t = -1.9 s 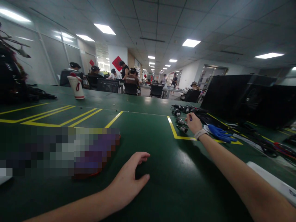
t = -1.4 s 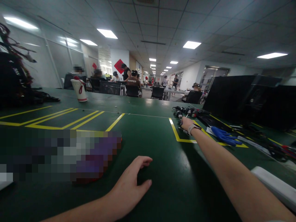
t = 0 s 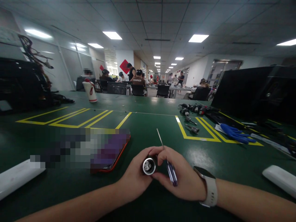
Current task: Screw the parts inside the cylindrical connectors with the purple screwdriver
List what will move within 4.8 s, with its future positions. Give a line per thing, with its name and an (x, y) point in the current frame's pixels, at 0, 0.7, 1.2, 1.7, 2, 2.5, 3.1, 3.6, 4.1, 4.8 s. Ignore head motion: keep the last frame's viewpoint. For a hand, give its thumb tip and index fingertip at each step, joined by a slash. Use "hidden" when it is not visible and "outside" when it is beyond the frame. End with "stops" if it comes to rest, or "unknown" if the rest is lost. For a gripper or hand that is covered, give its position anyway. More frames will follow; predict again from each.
purple screwdriver: (169, 166) (183, 179) (183, 176) (180, 178) (182, 180) (185, 178) (180, 169) (181, 175) (180, 169) (179, 167)
cylindrical metal connector: (149, 166) (147, 172) (147, 170) (146, 171) (147, 172) stops
left hand: (159, 172)/(161, 155) (158, 175)/(152, 177) (158, 172)/(151, 175) (159, 174)/(152, 176) (159, 173)/(152, 176) (159, 176)/(152, 178) stops
right hand: (159, 175)/(158, 168) (172, 175)/(169, 183) (172, 172)/(169, 180) (171, 173)/(168, 185) (172, 175)/(168, 184) (173, 174)/(169, 182) (170, 166)/(167, 171) (170, 171)/(167, 179) (171, 166)/(168, 172) (170, 164)/(167, 168)

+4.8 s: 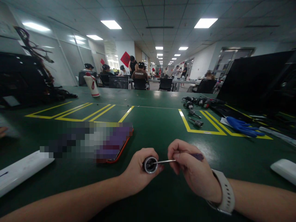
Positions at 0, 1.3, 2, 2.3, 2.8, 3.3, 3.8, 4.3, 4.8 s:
purple screwdriver: (183, 159) (187, 172) (186, 172) (184, 161) (185, 160) (186, 169) (185, 162) (184, 160) (185, 165)
right hand: (173, 156)/(170, 160) (175, 169)/(172, 180) (175, 167)/(172, 179) (175, 159)/(172, 166) (175, 156)/(172, 161) (176, 165)/(172, 177) (174, 159)/(172, 169) (176, 160)/(177, 169) (176, 162)/(177, 173)

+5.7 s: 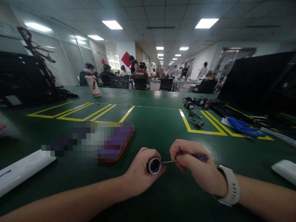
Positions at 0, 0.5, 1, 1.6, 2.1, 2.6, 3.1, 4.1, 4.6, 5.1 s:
purple screwdriver: (186, 159) (191, 163) (189, 170) (178, 175) (162, 174) (185, 129) (191, 123) (205, 110) (186, 145) (177, 153)
cylindrical metal connector: (154, 165) (153, 165) (154, 166) (156, 165) (156, 166) (181, 123) stops
cylindrical metal connector: (193, 113) (193, 113) (193, 113) (193, 113) (193, 113) (193, 113) (193, 113) (198, 111) (167, 141) (156, 158)
left hand: (164, 169)/(159, 168) (165, 168)/(160, 166) (166, 170)/(160, 167) (164, 171)/(160, 168) (159, 169)/(164, 165) (159, 162)/(161, 142) (160, 165)/(165, 148) (163, 164)/(166, 150) (166, 153)/(161, 137) (163, 161)/(167, 154)
right hand: (179, 159)/(177, 165) (181, 160)/(179, 168) (179, 167)/(178, 177) (170, 176)/(162, 175) (157, 181)/(155, 179) (183, 127)/(179, 126) (190, 122)/(190, 121) (199, 110)/(199, 109) (174, 153)/(179, 149) (170, 161)/(173, 159)

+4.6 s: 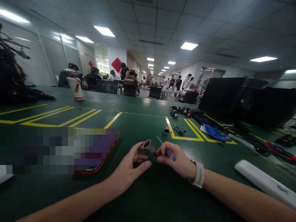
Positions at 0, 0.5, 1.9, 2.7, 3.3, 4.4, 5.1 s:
purple screwdriver: (168, 151) (161, 160) (176, 125) (169, 172) (160, 202) (172, 171) (166, 193)
cylindrical metal connector: (149, 147) (137, 163) (141, 155) (143, 154) (130, 146) (137, 160) (137, 164)
small black ring part: hidden hidden hidden (151, 187) hidden (152, 190) (139, 169)
left hand: (150, 160)/(146, 144) (146, 169)/(151, 162) (148, 176)/(159, 171) (141, 153)/(146, 150) (131, 146)/(135, 144) (138, 167)/(141, 154) (141, 174)/(144, 160)
right hand: (158, 160)/(163, 155) (154, 168)/(156, 166) (170, 126)/(170, 124) (169, 181)/(164, 182) (158, 211)/(151, 214) (161, 168)/(162, 182) (159, 194)/(150, 192)

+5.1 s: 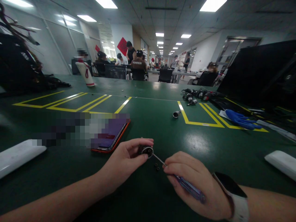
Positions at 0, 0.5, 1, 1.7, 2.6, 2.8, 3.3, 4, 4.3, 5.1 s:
purple screwdriver: (180, 179) (175, 193) (195, 186) (185, 162) (174, 172) (171, 177) (169, 176) (169, 178) (169, 178) (194, 169)
left hand: (152, 157)/(155, 144) (150, 155)/(153, 150) (148, 153)/(152, 148) (148, 152)/(151, 141) (147, 154)/(151, 144) (147, 153)/(152, 146) (148, 152)/(153, 145) (147, 153)/(155, 147) (147, 153)/(154, 149) (149, 150)/(153, 147)
right hand: (172, 179)/(163, 176) (169, 185)/(160, 187) (181, 182)/(176, 190) (172, 157)/(176, 173) (165, 174)/(157, 172) (163, 179)/(155, 175) (163, 176)/(154, 174) (163, 178)/(154, 175) (163, 180)/(154, 177) (181, 167)/(178, 178)

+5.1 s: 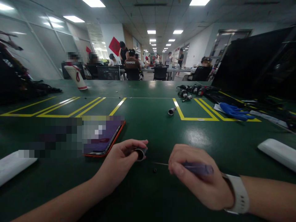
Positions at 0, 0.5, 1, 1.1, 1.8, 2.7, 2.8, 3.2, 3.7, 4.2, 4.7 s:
purple screwdriver: (187, 167) (179, 161) (181, 165) (176, 173) (167, 186) (166, 191) (166, 189) (169, 183) (170, 133) (172, 113) (177, 112)
cylindrical metal connector: (140, 154) (140, 153) (141, 151) (142, 152) (141, 156) (142, 157) (142, 156) (141, 154) (149, 140) (159, 112) (162, 112)
small black ring part: (154, 171) (154, 171) (143, 157) (142, 153) hidden hidden hidden hidden hidden hidden hidden
left hand: (144, 152)/(148, 148) (143, 156)/(148, 146) (143, 154)/(147, 140) (143, 155)/(147, 140) (142, 154)/(148, 145) (143, 155)/(149, 147) (143, 156)/(149, 147) (142, 153)/(147, 145) (151, 141)/(151, 130) (161, 107)/(158, 105) (163, 109)/(161, 106)
right hand: (174, 166)/(172, 178) (167, 158)/(172, 173) (173, 166)/(166, 171) (168, 177)/(160, 174) (159, 181)/(153, 182) (159, 185)/(153, 186) (159, 183)/(152, 184) (161, 193)/(150, 190) (165, 138)/(161, 135) (169, 114)/(168, 110) (170, 111)/(171, 109)

